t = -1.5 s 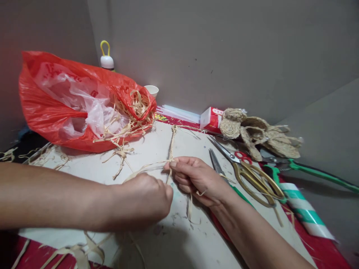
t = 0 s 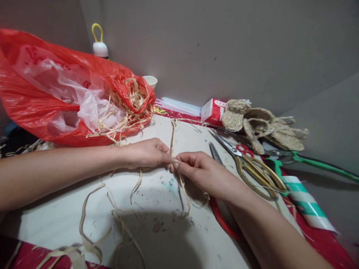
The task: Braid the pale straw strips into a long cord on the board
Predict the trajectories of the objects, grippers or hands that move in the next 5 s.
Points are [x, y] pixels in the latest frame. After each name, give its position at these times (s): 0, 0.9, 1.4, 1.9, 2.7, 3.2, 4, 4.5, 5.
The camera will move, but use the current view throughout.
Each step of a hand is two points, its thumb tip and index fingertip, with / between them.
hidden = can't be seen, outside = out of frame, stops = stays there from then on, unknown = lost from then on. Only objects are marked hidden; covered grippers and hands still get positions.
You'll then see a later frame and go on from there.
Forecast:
left hand: [177, 163]/[172, 169] [172, 162]/[168, 164] [177, 159]/[166, 158] [179, 161]/[175, 168] [180, 160]/[172, 168] [183, 158]/[172, 166] [182, 161]/[172, 168] [168, 169]/[174, 172] [171, 177]/[176, 175]
right hand: [172, 166]/[176, 173] [172, 170]/[178, 183] [173, 170]/[171, 179] [160, 219]/[163, 231] [174, 161]/[178, 172] [191, 153]/[197, 162] [172, 156]/[181, 170] [167, 163]/[175, 174] [161, 160]/[170, 179]

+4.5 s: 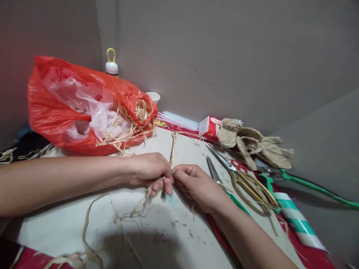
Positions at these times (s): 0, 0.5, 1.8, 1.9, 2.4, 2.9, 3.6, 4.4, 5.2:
left hand: [171, 180]/[176, 183] [173, 188]/[177, 186] [176, 177]/[170, 177] [174, 179]/[170, 179] [165, 169]/[166, 180] [181, 172]/[169, 178] [174, 172]/[169, 174] [176, 173]/[168, 173] [171, 174]/[167, 174]
right hand: [170, 174]/[177, 185] [165, 170]/[172, 189] [167, 175]/[179, 184] [166, 175]/[179, 185] [166, 176]/[171, 185] [169, 175]/[175, 185] [170, 178]/[176, 189] [173, 175]/[178, 185] [165, 134]/[166, 139]

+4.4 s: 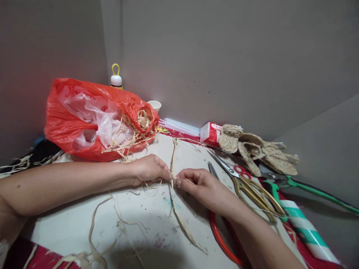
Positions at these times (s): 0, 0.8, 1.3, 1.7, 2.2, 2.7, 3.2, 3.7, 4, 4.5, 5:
long pale straw strip: hidden hidden [147, 134] [167, 136] [137, 136] [151, 127] [189, 104] [151, 159] [150, 160] [154, 157] [148, 144]
left hand: [176, 178]/[169, 179] [172, 180]/[168, 180] [172, 180]/[167, 180] [172, 180]/[166, 180] [170, 181]/[167, 180] [173, 181]/[167, 180] [172, 181]/[166, 180] [169, 182]/[172, 180] [166, 179]/[167, 181] [170, 181]/[171, 180] [169, 182]/[172, 178]
right hand: [173, 180]/[178, 190] [166, 141]/[167, 146] [152, 131]/[155, 136] [185, 127]/[190, 133] [148, 128]/[154, 134] [161, 115]/[161, 118] [218, 104]/[217, 101] [169, 163]/[160, 161] [183, 198]/[161, 190] [161, 153]/[163, 155] [147, 139]/[154, 146]

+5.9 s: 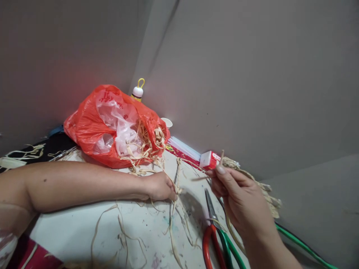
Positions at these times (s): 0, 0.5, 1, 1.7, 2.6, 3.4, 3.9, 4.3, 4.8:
long pale straw strip: [197, 179] [171, 172] [178, 171] [196, 202] [190, 210] [186, 204] [184, 202] [187, 206] hidden
left hand: [179, 200]/[176, 201] [177, 199]/[177, 199] [178, 197]/[178, 200] [186, 198]/[179, 197] [185, 197]/[179, 197] [186, 195]/[180, 196] [185, 194]/[179, 197] [185, 196]/[179, 197] [183, 198]/[178, 199]
right hand: [217, 169]/[210, 175] [170, 179]/[176, 186] [186, 165]/[179, 176] [199, 201]/[191, 197] [195, 209]/[198, 220] [191, 205]/[190, 215] [187, 203]/[186, 212] [191, 196]/[187, 189] [180, 198]/[186, 214]

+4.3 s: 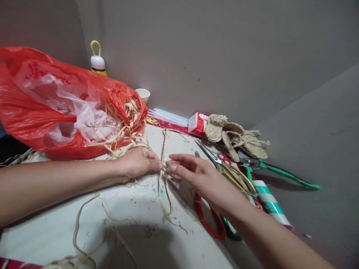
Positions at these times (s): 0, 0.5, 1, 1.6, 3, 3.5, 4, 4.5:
left hand: [166, 167]/[160, 170] [164, 169]/[159, 172] [170, 167]/[160, 171] [166, 163]/[156, 169] [160, 170]/[154, 173] [165, 169]/[157, 179] [163, 167]/[155, 171] [169, 160]/[156, 164]
right hand: [170, 166]/[168, 160] [161, 171]/[169, 184] [164, 169]/[172, 184] [160, 173]/[172, 184] [160, 171]/[166, 187] [162, 179]/[162, 186] [150, 191]/[158, 188] [156, 167]/[153, 167]

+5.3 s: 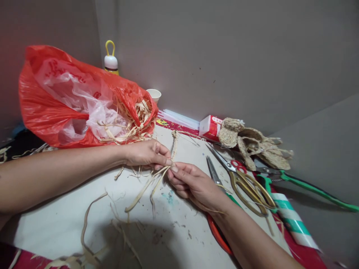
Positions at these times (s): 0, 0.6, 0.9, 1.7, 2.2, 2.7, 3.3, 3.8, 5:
left hand: [180, 164]/[167, 167] [170, 167]/[168, 177] [170, 175]/[173, 184] [167, 161]/[173, 155] [170, 168]/[166, 174] [175, 167]/[172, 177] [171, 168]/[164, 172] [169, 170]/[163, 175] [187, 169]/[174, 170]
right hand: [170, 167]/[172, 179] [169, 166]/[171, 179] [169, 167]/[173, 185] [171, 166]/[175, 178] [170, 166]/[174, 180] [171, 168]/[171, 181] [170, 172]/[175, 185] [172, 176]/[177, 192] [184, 179]/[185, 192]

